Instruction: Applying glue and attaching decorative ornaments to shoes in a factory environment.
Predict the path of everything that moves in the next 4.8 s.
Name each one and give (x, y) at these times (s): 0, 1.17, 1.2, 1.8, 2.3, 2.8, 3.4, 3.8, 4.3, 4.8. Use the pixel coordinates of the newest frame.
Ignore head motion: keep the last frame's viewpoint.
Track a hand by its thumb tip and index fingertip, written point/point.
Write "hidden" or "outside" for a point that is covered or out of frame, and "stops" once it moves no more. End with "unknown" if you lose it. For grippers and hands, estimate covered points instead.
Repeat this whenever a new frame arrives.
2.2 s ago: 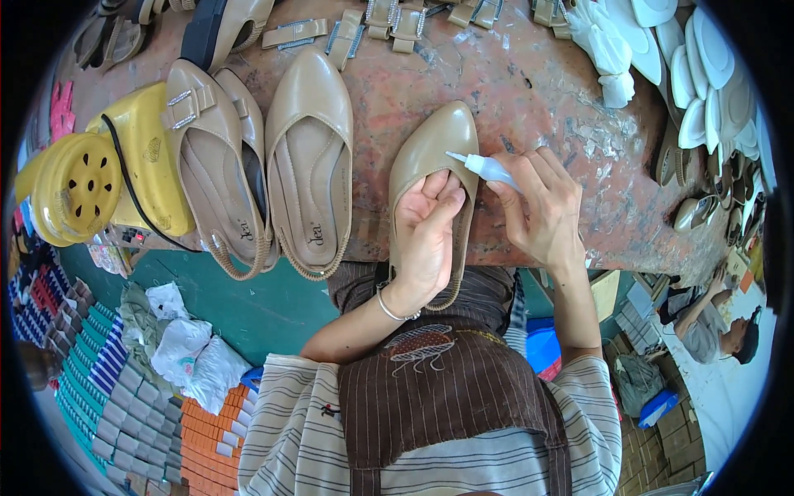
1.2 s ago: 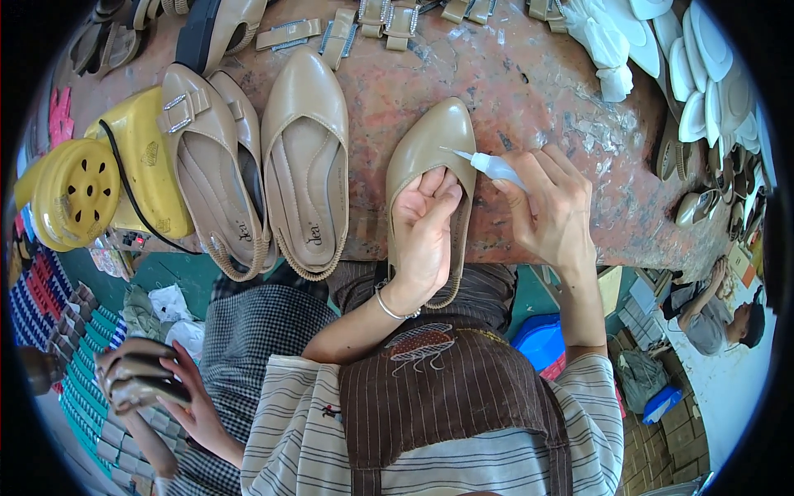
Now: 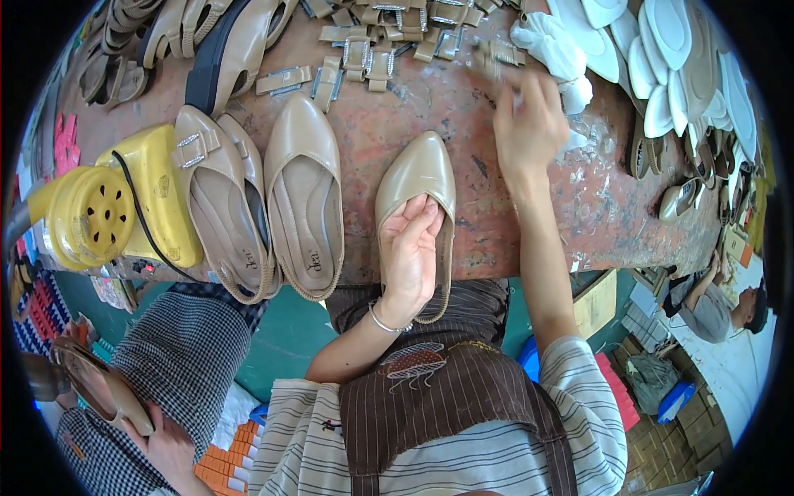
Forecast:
small white glue bottle: (573, 140) (573, 140) (573, 140) (573, 140) (573, 140) (563, 144) (470, 218) (460, 218) (454, 215) (452, 216)
beige slingback shoe: (416, 217) (414, 220) (414, 220) (134, 314) (196, 205) (196, 205) (196, 205) hidden hidden hidden
beige slingback shoe: (304, 196) (304, 196) (304, 196) (304, 196) (410, 207) (417, 196) (411, 238) stops
beige bow ornament with buckle: (486, 68) (413, 179) (412, 180) (266, 156) (163, 151) (163, 151) (163, 151) hidden hidden hidden
left hand: (428, 206)/(426, 197) (426, 191)/(429, 172) (426, 187)/(429, 170) (144, 362)/(123, 290) (193, 259)/(161, 234) (428, 173)/(417, 144) (435, 242)/(426, 211) (433, 238)/(426, 203) stops
right hand: (504, 86)/(511, 86) (446, 196)/(440, 167) (446, 197)/(440, 168) (384, 210)/(395, 180) (464, 224)/(466, 198) (541, 134)/(554, 123) (464, 224)/(468, 204) (461, 225)/(467, 214) (462, 224)/(471, 218) (464, 225)/(474, 219)

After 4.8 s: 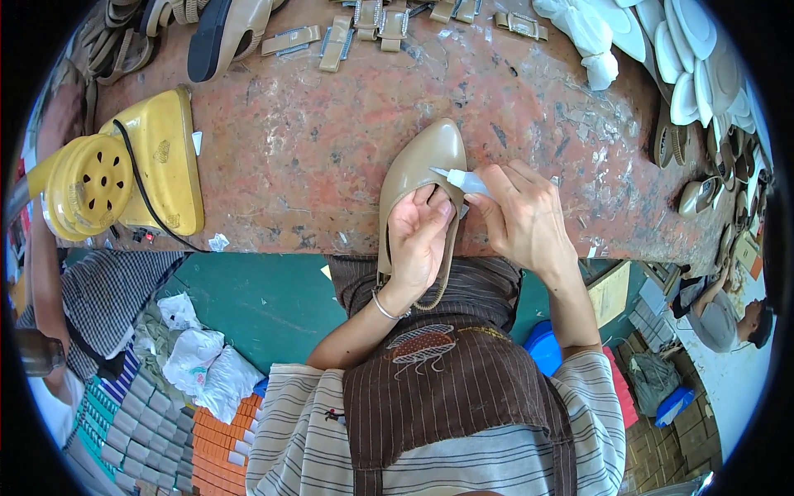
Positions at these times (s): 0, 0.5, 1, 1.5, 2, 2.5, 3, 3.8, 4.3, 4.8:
small white glue bottle: (469, 182) (538, 149) (540, 120) stops
beige slingback shoe: (422, 206) (422, 205) (422, 204) (423, 208) (414, 212) (419, 210) (416, 225) hidden hidden hidden
beige bow ornament with buckle: (521, 25) (521, 25) (521, 25) (562, 125) (478, 188) (441, 169) (434, 184) hidden hidden hidden
left hand: (445, 208)/(440, 168) (447, 204)/(440, 173) (437, 202)/(431, 181) (434, 204)/(435, 186) (434, 196)/(432, 193) (440, 193)/(442, 182) (435, 188)/(449, 181) unknown
right hand: (480, 196)/(491, 189) (526, 157)/(526, 135) (551, 51)/(549, 29) (571, 136)/(573, 119) (486, 206)/(502, 180) (461, 186)/(466, 159) (480, 206)/(487, 181) (480, 199)/(474, 193) stops

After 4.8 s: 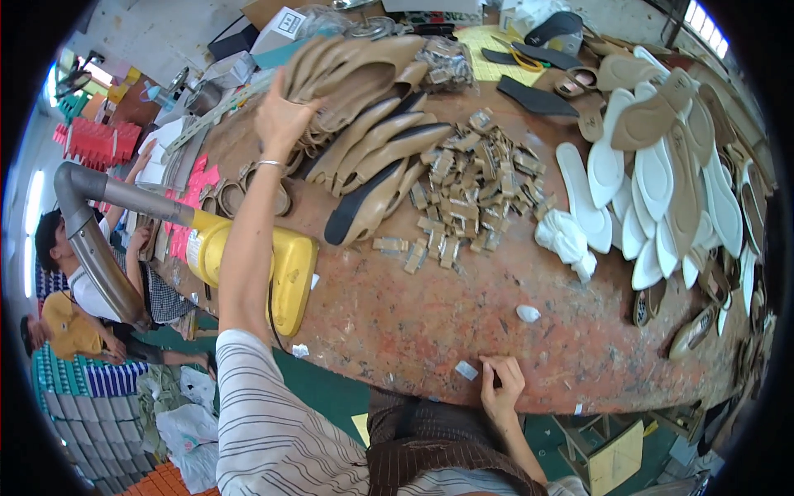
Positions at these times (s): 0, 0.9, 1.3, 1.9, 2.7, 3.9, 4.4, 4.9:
small white glue bottle: (527, 314) (529, 307) (529, 329) (488, 351) (470, 337) (465, 335) (469, 336) (524, 297)
beige slingback shoe: (362, 79) (403, 308) (448, 372) (449, 358) (443, 357) stops
beige slingback shoe: (325, 68) (375, 270) (360, 304) stops
beige slingback shoe: (308, 64) (337, 278) (333, 293) stops
left hand: (325, 101)/(278, 70) (373, 296)/(377, 278) (426, 365)/(425, 358) (459, 352)/(456, 328) (448, 346)/(453, 333) (448, 344)/(458, 343) (448, 346)/(457, 340) (446, 347)/(452, 342)
right hand: (489, 363)/(487, 359) (522, 301)/(534, 289) (520, 324)/(525, 314) (488, 360)/(492, 341) (479, 351)/(482, 334) (479, 351)/(480, 336) (484, 351)/(486, 337) (529, 307)/(536, 290)

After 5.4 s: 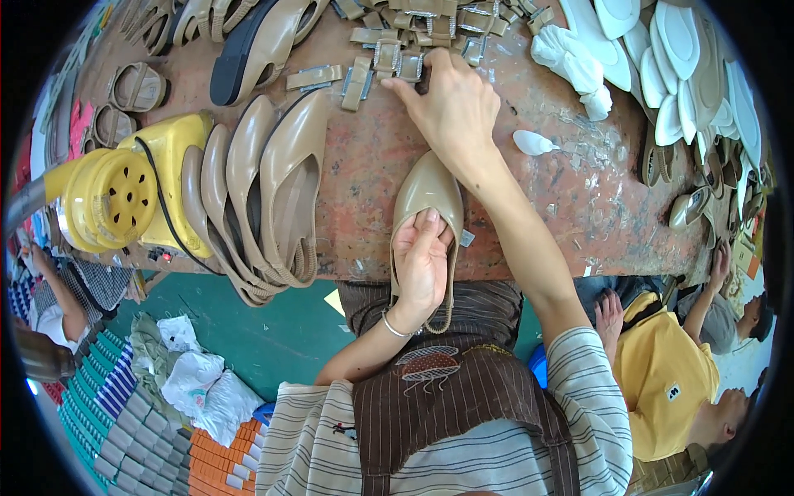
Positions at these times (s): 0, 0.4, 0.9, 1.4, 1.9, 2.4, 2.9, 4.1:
small white glue bottle: (533, 143) (533, 143) (533, 143) (533, 143) (533, 143) (533, 143) (533, 143) (482, 223)
beige slingback shoe: (427, 233) (423, 236) (425, 236) (422, 238) (420, 239) (337, 265) (327, 235) (327, 235)
beige slingback shoe: (293, 184) (293, 184) (293, 184) (293, 184) (296, 180) (515, 206) (430, 234) (424, 238)
beige bow ornament with buckle: (411, 67) (441, 156) (433, 193) (428, 197) (425, 212) (377, 199) (322, 186) (322, 186)
left hand: (428, 214)/(434, 214) (426, 214)/(433, 209) (426, 215)/(434, 196) (425, 200)/(438, 188) (421, 209)/(421, 210) (340, 195)/(341, 180) (432, 295)/(426, 240) (434, 230)/(430, 229)
right hand: (406, 83)/(435, 72) (459, 167)/(460, 138) (449, 209)/(455, 180) (447, 214)/(453, 186) (271, 228)/(298, 230) (403, 300)/(416, 285) (456, 243)/(459, 238) (478, 235)/(483, 209)

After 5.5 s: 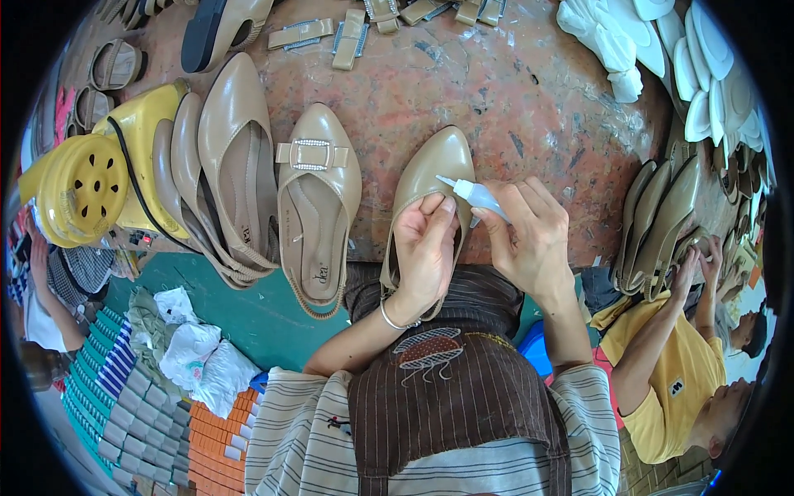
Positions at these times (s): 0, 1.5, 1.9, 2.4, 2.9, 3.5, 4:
small white glue bottle: (476, 195) (588, 130) stops
beige slingback shoe: (429, 213) (428, 220) (426, 219) (429, 219) (425, 221) (423, 223) (293, 269)
beige bow ornament with buckle: hidden hidden (526, 40) (493, 123) (439, 178) (432, 180) (271, 218)
left hand: (449, 198)/(446, 212) (441, 202)/(433, 210) (439, 203)/(433, 205) (422, 197)/(432, 199) (424, 193)/(444, 186) (448, 178)/(459, 174) (278, 207)/(309, 159)
right hand: (485, 211)/(490, 191) (508, 61)/(521, 48) (523, 47)/(537, 35) (502, 141)/(510, 112) (462, 198)/(457, 165) (466, 198)/(459, 163) (460, 210)/(448, 193)

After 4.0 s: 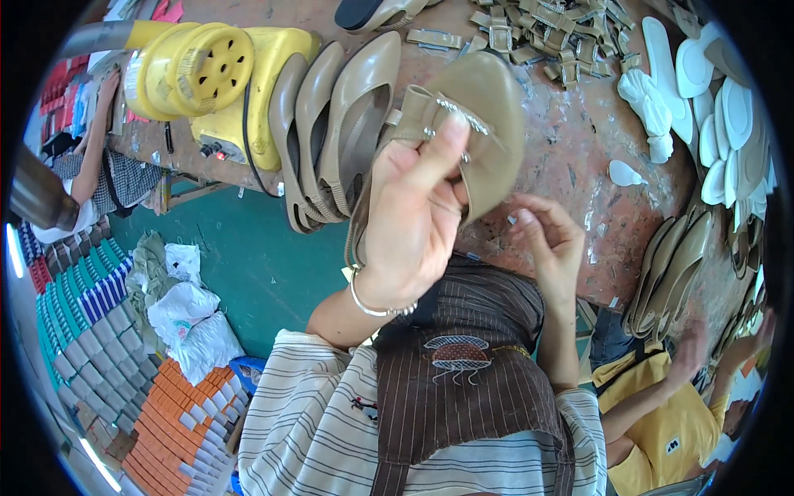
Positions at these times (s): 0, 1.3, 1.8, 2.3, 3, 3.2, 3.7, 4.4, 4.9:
beige slingback shoe: hidden (380, 151) (348, 112) (336, 108) hidden hidden hidden hidden hidden
beige slingback shoe: (440, 167) hidden (326, 99) (304, 75) hidden hidden hidden hidden hidden
beige slingback shoe: (359, 124) (177, 113) (521, 180) (493, 171) (478, 167) (448, 159) (555, 198) (539, 208) (520, 202)
beige slingback shoe: (315, 124) hidden (485, 170) hidden hidden hidden (411, 139) (370, 100) (397, 164)
beige slingback shoe: (284, 130) hidden (461, 178) hidden hidden hidden hidden (470, 191) (470, 191)
beige bow ornament with buckle: (444, 124) hidden (325, 57) hidden hidden hidden hidden hidden hidden
nested beige shoes with black sole: (378, 12) (378, 12) (378, 12) (378, 12) outside (462, 6) stops
left hand: (448, 122)/(468, 108) (207, 162)/(103, 182) (413, 199)/(365, 126) (315, 150)/(309, 149) (403, 91)/(360, 22) (465, 195)/(443, 144) (385, 158)/(370, 135) (350, 129)/(350, 129) (368, 166)/(360, 161)
right hand: (522, 213)/(515, 198) (379, 208)/(426, 149) (542, 205)/(514, 179) (481, 245)/(543, 180) (497, 236)/(541, 177) (470, 226)/(505, 166) (518, 195)/(535, 175) (567, 231)/(590, 198) (552, 224)/(572, 182)

